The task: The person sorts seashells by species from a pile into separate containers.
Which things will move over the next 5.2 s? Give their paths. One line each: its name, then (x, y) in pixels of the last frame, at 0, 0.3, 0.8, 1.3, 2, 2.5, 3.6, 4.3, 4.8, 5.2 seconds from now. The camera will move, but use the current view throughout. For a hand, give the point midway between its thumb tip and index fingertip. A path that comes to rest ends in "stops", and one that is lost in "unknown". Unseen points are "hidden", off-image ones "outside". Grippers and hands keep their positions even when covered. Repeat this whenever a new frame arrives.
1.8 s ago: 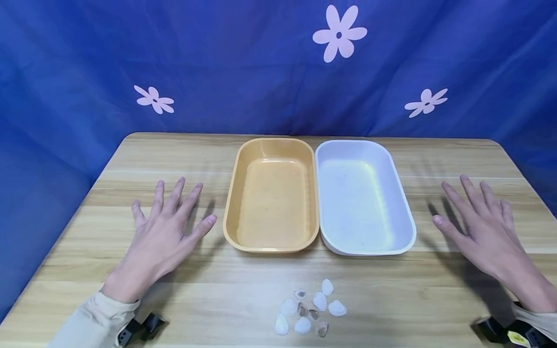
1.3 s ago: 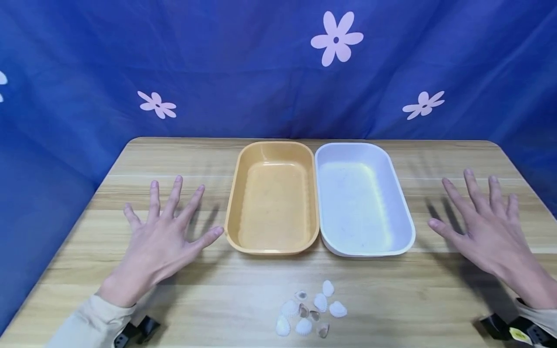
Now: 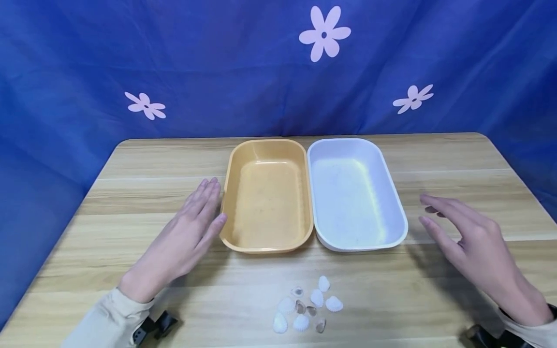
white ribbed seashell: (334, 304) (334, 304) (334, 304) (334, 304) (334, 304) (333, 308) (333, 308) (332, 300) (334, 305) (327, 326)
right hand: (409, 208) (399, 229) (372, 260) (335, 292) (317, 311) (315, 313) (316, 312) (316, 307) (318, 312) (311, 334)

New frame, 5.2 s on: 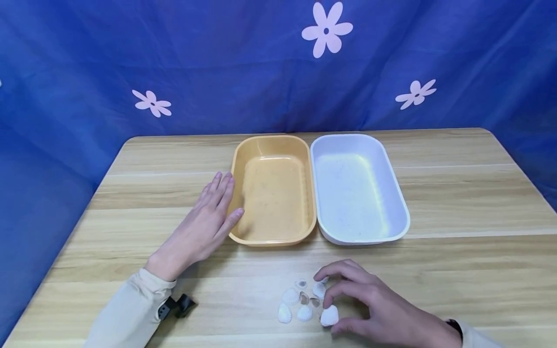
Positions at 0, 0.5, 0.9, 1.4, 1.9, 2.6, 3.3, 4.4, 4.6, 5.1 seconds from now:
white ribbed seashell: (330, 316) (292, 269) (274, 230) (262, 219) (260, 222) (263, 226) stops
right hand: (314, 323) (275, 277) (257, 235) (245, 222) (240, 227) (255, 216) (284, 251) (313, 275) (309, 278) (314, 285)

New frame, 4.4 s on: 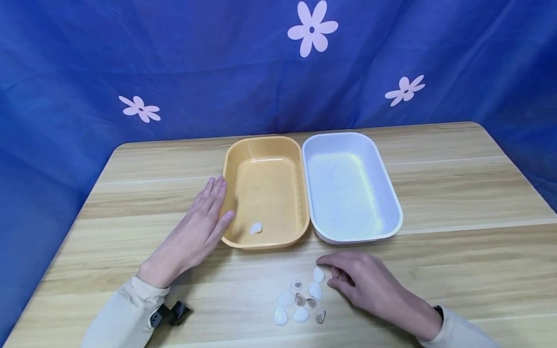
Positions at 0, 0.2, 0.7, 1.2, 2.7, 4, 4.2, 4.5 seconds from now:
white ribbed seashell: (319, 275) (318, 276) (323, 280) (322, 287) (275, 211) (255, 204) (253, 206) (255, 209)
right hand: (307, 276) (303, 279) (308, 286) (307, 294) (261, 215) (240, 208) stops

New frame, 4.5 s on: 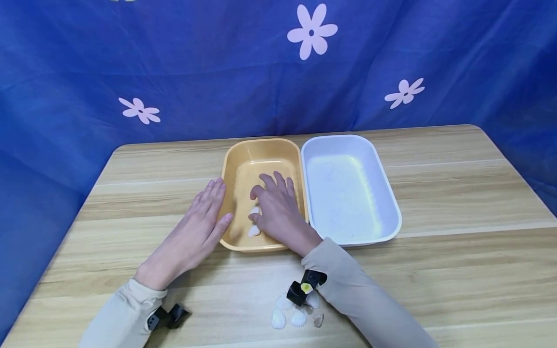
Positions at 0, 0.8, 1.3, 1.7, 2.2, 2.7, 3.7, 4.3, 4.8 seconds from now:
right hand: (236, 210) (238, 211) (256, 221) (271, 247) (288, 277) (301, 297) stops

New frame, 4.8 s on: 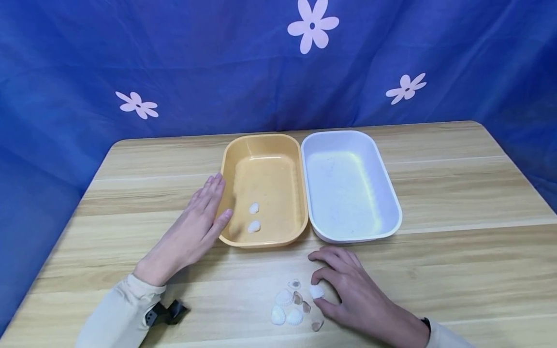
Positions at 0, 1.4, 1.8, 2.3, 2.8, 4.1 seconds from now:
white ribbed seashell: (317, 291) (275, 236) (264, 217) (268, 211) (265, 206) hidden
right hand: (301, 298) (259, 240) (250, 220) (252, 214) (251, 208) (243, 204)

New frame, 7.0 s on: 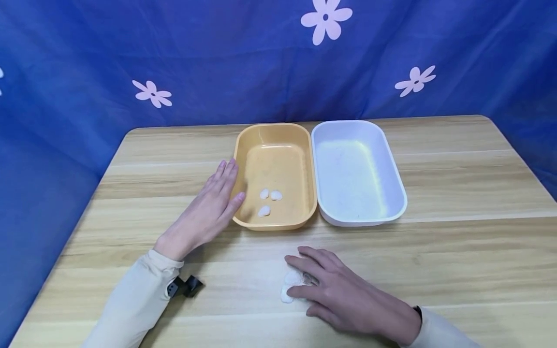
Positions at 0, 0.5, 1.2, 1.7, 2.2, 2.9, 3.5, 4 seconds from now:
white ribbed seashell: (301, 297) (303, 292) (305, 292) (303, 291) (299, 279) (276, 223) (278, 207) (278, 200)
right hand: (284, 304) (287, 302) (289, 299) (290, 301) (283, 287) (261, 228) (262, 209) (262, 204)

